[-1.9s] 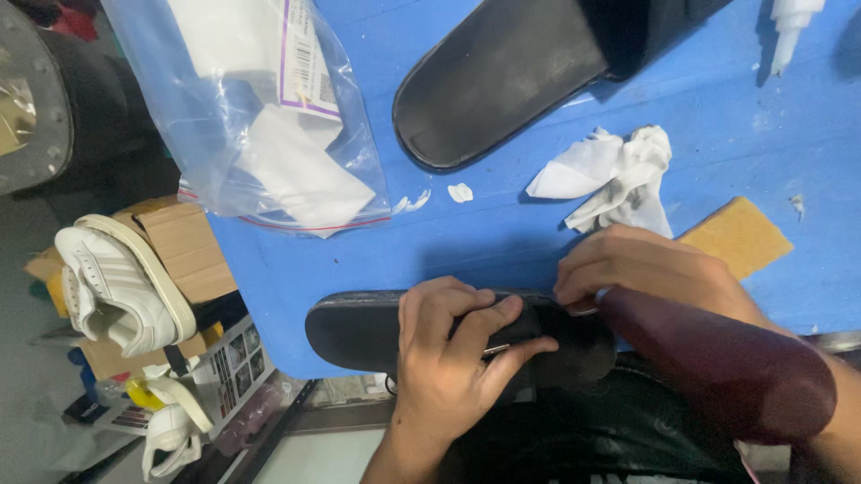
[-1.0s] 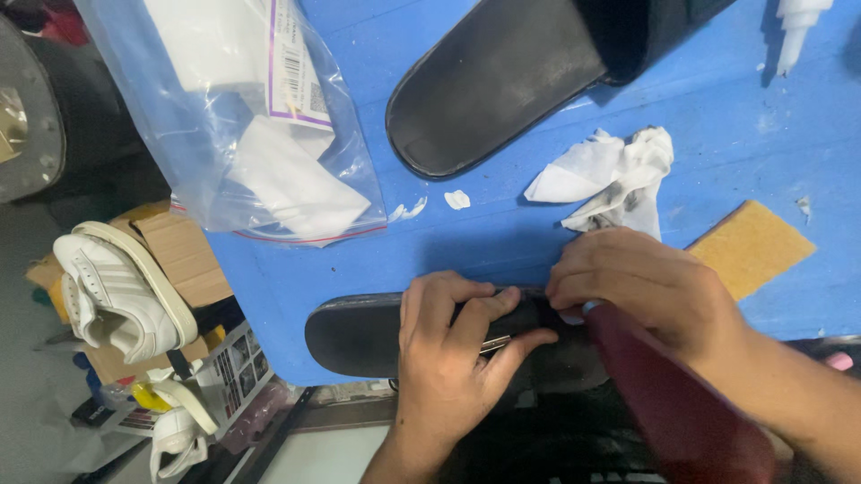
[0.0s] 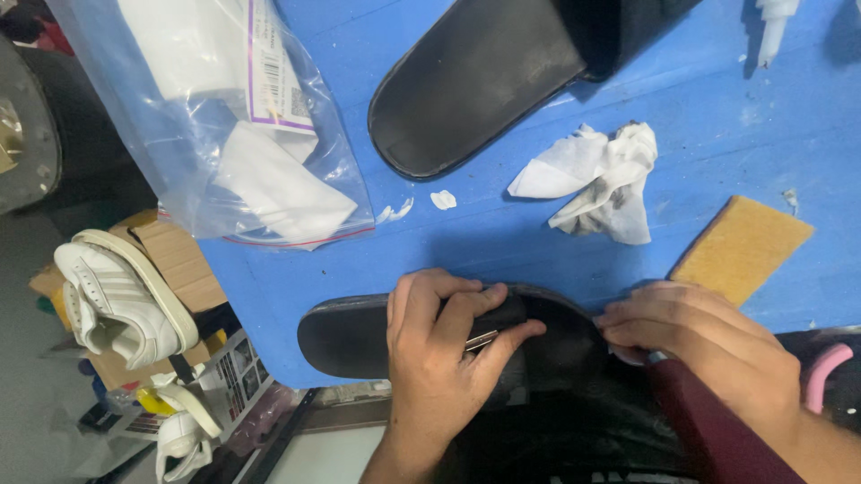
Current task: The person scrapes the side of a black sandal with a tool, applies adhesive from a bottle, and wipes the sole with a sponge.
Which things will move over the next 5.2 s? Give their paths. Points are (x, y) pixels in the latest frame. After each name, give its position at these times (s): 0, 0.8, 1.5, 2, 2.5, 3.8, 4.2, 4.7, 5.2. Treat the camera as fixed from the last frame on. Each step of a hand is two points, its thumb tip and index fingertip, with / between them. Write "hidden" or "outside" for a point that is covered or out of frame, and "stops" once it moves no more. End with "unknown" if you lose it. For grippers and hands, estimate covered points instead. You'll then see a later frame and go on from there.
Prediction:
black buckled slide sandal: (455, 336) (463, 342) (462, 332) (479, 339) (465, 312) (471, 296) stops
maroon-handled scraping tool: (700, 417) (761, 440) (767, 440) (769, 323) (796, 250) (725, 350) (733, 351) (729, 350) (773, 327)
left hand: (536, 332)/(494, 295) (537, 327)/(497, 294) (536, 316)/(496, 284) (507, 325)/(439, 298) (522, 366)/(517, 343) (534, 336)/(526, 320) stops
right hand: (636, 361)/(626, 330) (638, 360)/(639, 357) (640, 354)/(643, 355) (667, 328)/(666, 314) (644, 283)/(645, 264) (591, 316)/(614, 303) (597, 316)/(611, 300) (590, 320)/(609, 311) (622, 310)/(660, 291)

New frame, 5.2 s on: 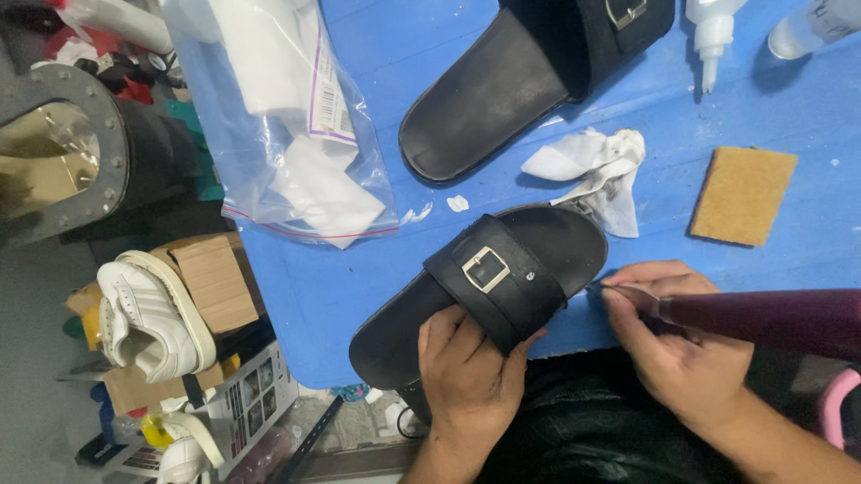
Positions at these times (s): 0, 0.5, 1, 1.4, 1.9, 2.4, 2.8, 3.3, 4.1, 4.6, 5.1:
black buckled slide sandal: (480, 293) (480, 293) (478, 293) (476, 298) (499, 330) (433, 302) stops
maroon-handled scraping tool: (747, 313) (736, 315) (737, 328) (762, 297) (746, 292) (671, 308) (570, 319) (612, 348) (579, 325) (609, 334) (584, 348)
left hand: (537, 332)/(529, 318) (537, 331)/(529, 317) (535, 334)/(522, 319) (503, 368)/(483, 347) (426, 330)/(424, 314) (422, 351)/(406, 392) (484, 330)/(439, 284) (482, 330)/(441, 285) (482, 332)/(441, 287) (478, 328)/(444, 287) (475, 329)/(444, 291)
right hand: (616, 306)/(648, 287) (601, 307)/(619, 295) (598, 313)/(612, 306) (628, 297)/(648, 290) (625, 304)/(633, 285) (566, 305)/(557, 298) (498, 301)/(485, 290) (535, 320)/(515, 311) (504, 288)/(489, 284) (520, 309)/(509, 302) (518, 299)/(494, 293)

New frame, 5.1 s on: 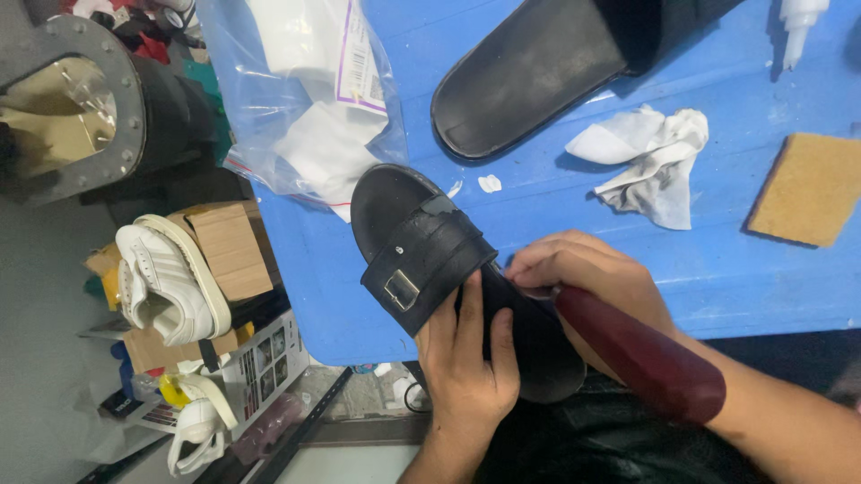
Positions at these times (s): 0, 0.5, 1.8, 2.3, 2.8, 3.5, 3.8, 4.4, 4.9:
maroon-handled scraping tool: (623, 343) (603, 315) (585, 250) (603, 273) (614, 287) (630, 317) (695, 412) (689, 428) (604, 302)
right hand: (552, 287)/(529, 280) (538, 271)/(521, 268) (533, 262)/(522, 256) (540, 273)/(528, 265) (535, 267)/(530, 268) (549, 302)/(543, 294) (602, 359)/(587, 343) (603, 370)/(592, 350) (590, 331)/(562, 314)

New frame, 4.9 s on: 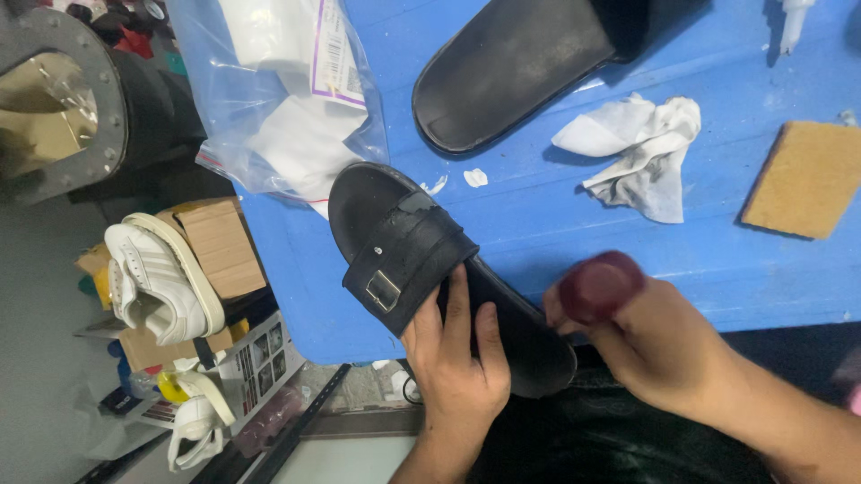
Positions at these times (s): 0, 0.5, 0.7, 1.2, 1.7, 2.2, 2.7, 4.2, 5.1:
maroon-handled scraping tool: (592, 294) (628, 356) (678, 415) (667, 417) (733, 324) (635, 305) (637, 342) (722, 376) (730, 394)
left hand: (487, 309)/(459, 267) (488, 308)/(457, 266) (489, 307)/(458, 265) (486, 307)/(453, 263) (516, 406)/(525, 294) (491, 375)/(495, 262) (502, 364)/(498, 260) (506, 364)/(498, 266) (506, 368)/(502, 272)
right hand: (579, 324)/(550, 308) (547, 313)/(535, 299) (602, 361)/(589, 350) (589, 361)/(579, 341) (630, 317)/(597, 310) (577, 313)/(546, 279) (562, 307)/(541, 295) (627, 320)/(585, 303) (617, 347)/(614, 339)

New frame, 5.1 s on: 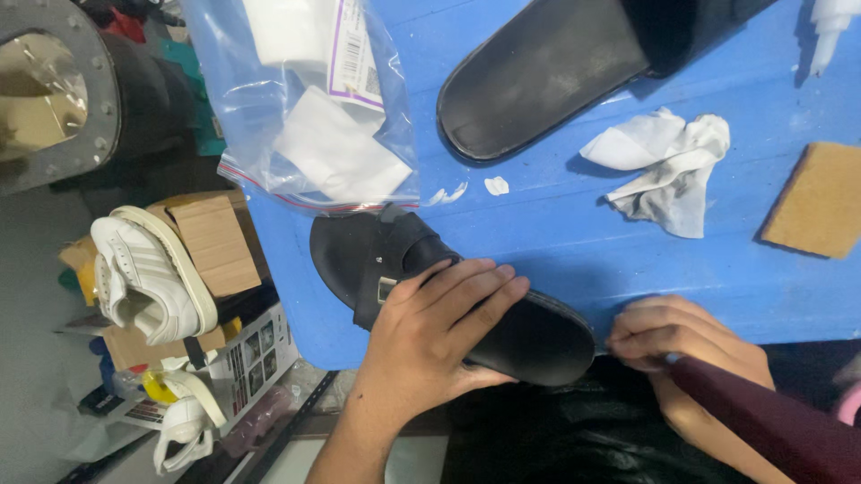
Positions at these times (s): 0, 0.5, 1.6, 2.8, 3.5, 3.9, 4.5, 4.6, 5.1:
black buckled slide sandal: (448, 298) (456, 297) (466, 285) (467, 285) (465, 286) (489, 303) (492, 300) (494, 299) (537, 316)
maroon-handled scraping tool: (747, 407) (768, 377) (741, 374) (764, 284) (793, 344) (805, 274) (753, 390) (737, 401) (790, 327)
left hand: (521, 379)/(520, 281) (533, 375)/(520, 266) (568, 326)/(516, 226) (567, 322)/(516, 227) (572, 323)/(518, 227) (595, 297)/(486, 222) (597, 285)/(493, 221) (592, 283)/(494, 216) (605, 329)/(541, 249)
right hand: (630, 357)/(628, 350) (655, 347)/(638, 331) (663, 311)/(642, 298) (643, 249)/(642, 246) (654, 285)/(652, 277) (650, 259)/(661, 234) (624, 272)/(641, 272) (607, 289)/(630, 288) (647, 238)/(666, 236)

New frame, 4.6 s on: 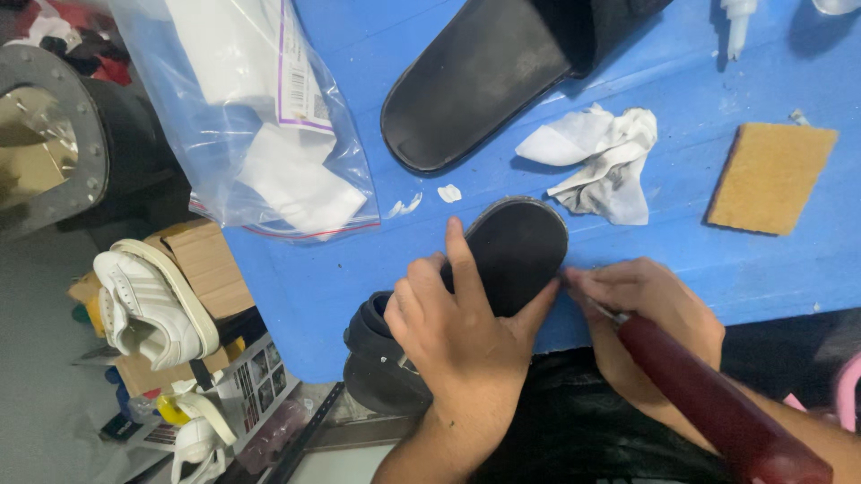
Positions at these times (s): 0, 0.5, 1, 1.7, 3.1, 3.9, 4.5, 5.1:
black buckled slide sandal: (457, 302) (499, 315) (499, 311) (501, 314) (503, 313) (511, 316) (251, 152) (275, 89)
maroon-handled scraping tool: (693, 383) (725, 307) (710, 379) (759, 245) (727, 393) (749, 390) (802, 250) (847, 239)
left hand: (553, 279)/(449, 223) (567, 323)/(494, 251) (572, 327)/(497, 247) (580, 335)/(496, 253) (572, 374)/(498, 254) (556, 382)/(501, 255) (306, 227)/(208, 50) (499, 62)/(485, 23)
right hand: (568, 284)/(587, 282) (593, 232)/(606, 229) (606, 273)/(603, 262) (619, 248)/(624, 232) (588, 332)/(592, 318) (598, 377)/(601, 360) (672, 300)/(678, 281) (702, 284)/(698, 261)

